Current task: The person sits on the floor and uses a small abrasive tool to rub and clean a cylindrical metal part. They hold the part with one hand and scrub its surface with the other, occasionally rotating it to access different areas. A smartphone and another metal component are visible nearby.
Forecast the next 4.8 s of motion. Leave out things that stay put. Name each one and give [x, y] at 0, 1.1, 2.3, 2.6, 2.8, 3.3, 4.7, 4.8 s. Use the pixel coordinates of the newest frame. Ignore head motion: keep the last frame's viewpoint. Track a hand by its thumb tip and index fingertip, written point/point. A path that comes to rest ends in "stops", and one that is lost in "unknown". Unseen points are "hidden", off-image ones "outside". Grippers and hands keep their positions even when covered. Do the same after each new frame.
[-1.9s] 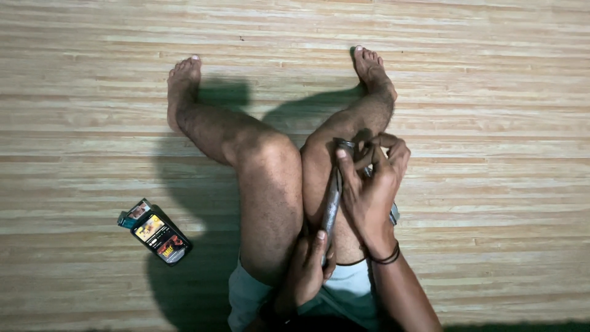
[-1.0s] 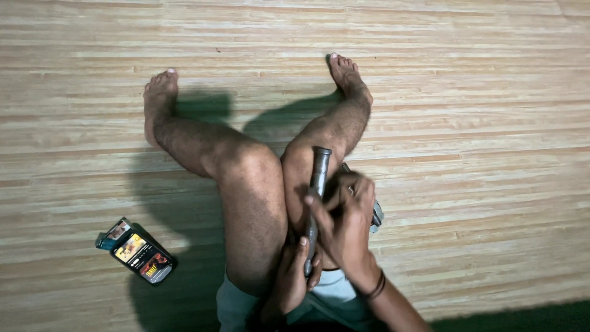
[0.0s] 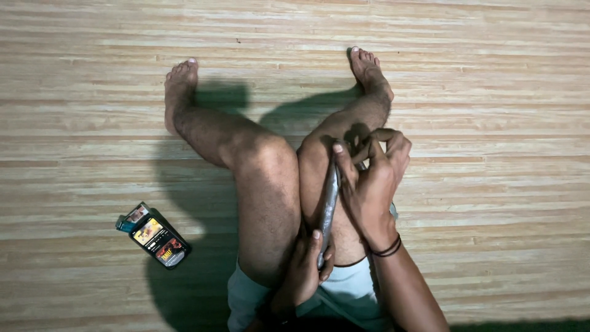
small brown sandpaper strip: [352, 155] [341, 200] [340, 211] [350, 157] [347, 187] [350, 164] [348, 163] [358, 157]
left hand: [319, 227]/[326, 261] [325, 233]/[330, 254] [322, 234]/[328, 257] [324, 233]/[335, 258] [322, 232]/[329, 266] [321, 233]/[327, 265] [321, 236]/[324, 277] [325, 238]/[323, 276]
right hand: [338, 143]/[355, 150] [323, 191]/[345, 204] [323, 205]/[346, 216] [337, 148]/[353, 146] [333, 178]/[350, 192] [332, 153]/[354, 164] [338, 164]/[351, 175] [357, 157]/[362, 170]

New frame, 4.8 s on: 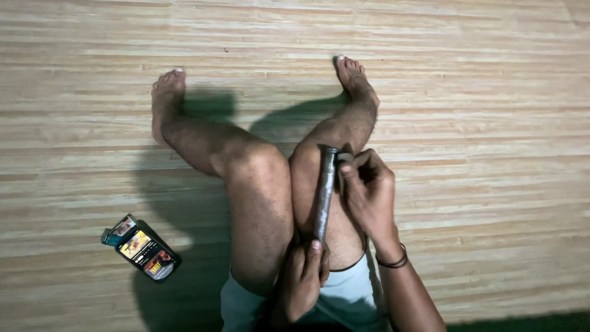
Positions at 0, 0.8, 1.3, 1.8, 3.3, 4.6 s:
small brown sandpaper strip: [345, 160] [351, 164] [382, 173] [360, 171] [341, 160] [342, 144]
left hand: [317, 241]/[317, 279] [323, 243]/[328, 267] [327, 240]/[329, 275] [321, 236]/[328, 277] [329, 240]/[336, 259] [328, 238]/[331, 267]
right hand: [344, 160]/[350, 172] [359, 160]/[359, 178] [379, 151]/[373, 168] [362, 173]/[358, 186] [329, 154]/[354, 181] [329, 132]/[352, 161]

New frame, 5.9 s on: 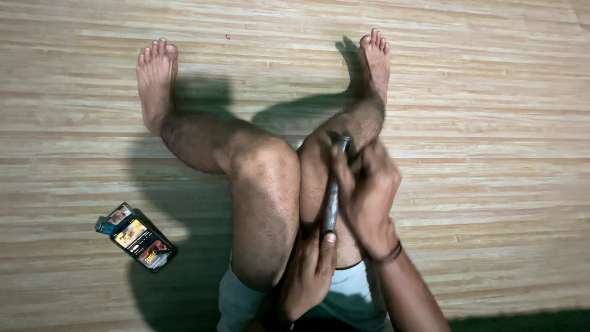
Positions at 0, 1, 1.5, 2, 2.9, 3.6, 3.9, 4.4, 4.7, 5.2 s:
small brown sandpaper strip: [350, 160] [353, 143] [346, 186] [344, 190] [349, 153] [351, 141] [338, 193] [348, 151] [340, 178] [340, 181]
left hand: [337, 242]/[328, 230] [339, 245]/[330, 228] [328, 233]/[330, 228] [323, 231]/[328, 256] [321, 226]/[327, 269] [323, 228]/[326, 270] [325, 228]/[326, 271] [334, 242]/[324, 231] [330, 240]/[321, 225] [328, 235]/[320, 219]
right hand: [338, 148]/[357, 173] [343, 130]/[359, 159] [330, 173]/[350, 200] [331, 182]/[347, 209] [336, 141]/[354, 170] [341, 128]/[359, 157] [320, 184]/[342, 205] [339, 141]/[358, 169] [327, 168]/[344, 192] [327, 173]/[345, 199]

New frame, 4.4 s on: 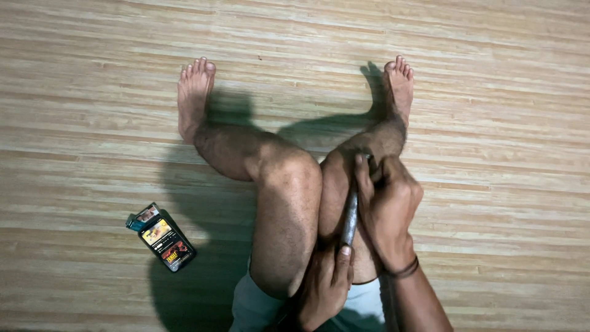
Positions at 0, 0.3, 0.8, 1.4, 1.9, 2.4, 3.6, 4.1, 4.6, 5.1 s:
flanged gray metal tube: [351, 214] [350, 210] [349, 211] [351, 213] [350, 214] [348, 215] [358, 217] [366, 227] [335, 229] [281, 220]
small brown sandpaper strip: [371, 167] [362, 192] [362, 195] [360, 188] [368, 157] [363, 180] [367, 226] [381, 215] [354, 224] [327, 233]
left hand: [352, 254]/[343, 242] [348, 253]/[339, 237] [346, 248]/[338, 232] [349, 253]/[335, 234] [348, 254]/[334, 234] [348, 256]/[332, 238] [351, 268]/[346, 256] [345, 280]/[349, 257] [329, 254]/[341, 266] [273, 228]/[302, 258]
right hand: [363, 156]/[380, 185] [350, 181]/[365, 205] [350, 186]/[366, 212] [346, 179]/[364, 202] [358, 143]/[374, 174] [348, 170]/[366, 192] [352, 230]/[371, 234] [374, 214]/[377, 228] [347, 226]/[350, 241] [323, 251]/[324, 241]

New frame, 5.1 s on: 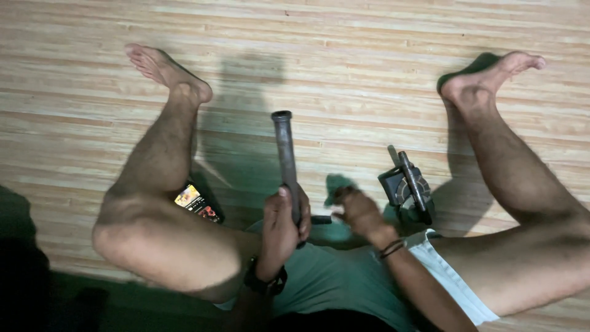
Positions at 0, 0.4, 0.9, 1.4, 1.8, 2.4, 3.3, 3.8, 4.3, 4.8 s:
flanged gray metal tube: [289, 177] [304, 172] [349, 154] [385, 154] [391, 157] [405, 177] [457, 198] [456, 184] [460, 189] [458, 183]
small brown sandpaper strip: [339, 196] [356, 192] [406, 180] outside [569, 106] [589, 141] [540, 199] [474, 236] [561, 196] [478, 216]
left hand: [281, 184]/[309, 215] [295, 188]/[322, 212] [360, 183]/[374, 188] [391, 206]/[416, 211] [393, 213]/[439, 162] [397, 211]/[442, 190] [451, 266]/[465, 223] [444, 247]/[451, 200] [449, 249]/[443, 174] [445, 239]/[445, 200]
right hand: [334, 213]/[336, 203] [310, 222]/[316, 232] [395, 191]/[391, 192] [568, 151]/outside [581, 157]/[545, 120] outside/[589, 132] [517, 222]/[503, 183] [457, 265]/[433, 221] [521, 215]/[525, 180] [469, 255]/[447, 201]

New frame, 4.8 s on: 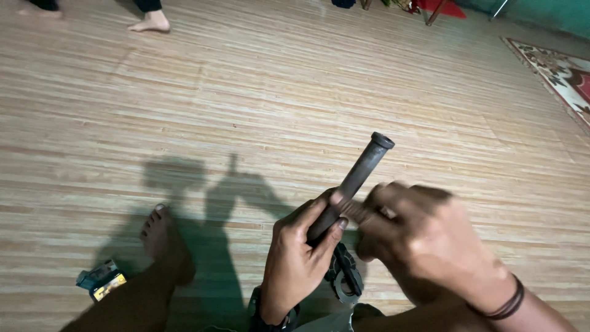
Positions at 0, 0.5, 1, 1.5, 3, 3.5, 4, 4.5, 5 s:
flanged gray metal tube: [346, 193] [344, 192] [342, 192] [333, 189] [329, 188] [333, 189] [334, 186] [340, 187] [351, 190]
small brown sandpaper strip: [355, 205] [370, 185] [350, 206] [346, 196] [346, 187] [355, 173] [340, 206] [351, 194] [375, 171]
left hand: [345, 225]/[342, 205] [341, 222]/[334, 189] [337, 221]/[335, 195] [332, 220]/[327, 187] [327, 216]/[317, 189] [331, 215]/[321, 189] [329, 219]/[322, 191] [338, 219]/[330, 199] [343, 224]/[336, 205]
right hand: [359, 234]/[338, 195] [365, 206]/[351, 177] [351, 238]/[331, 201] [358, 210]/[330, 190] [350, 200]/[330, 185] [365, 181]/[344, 167] [349, 219]/[349, 217] [353, 227]/[344, 197] [389, 184]/[363, 165]

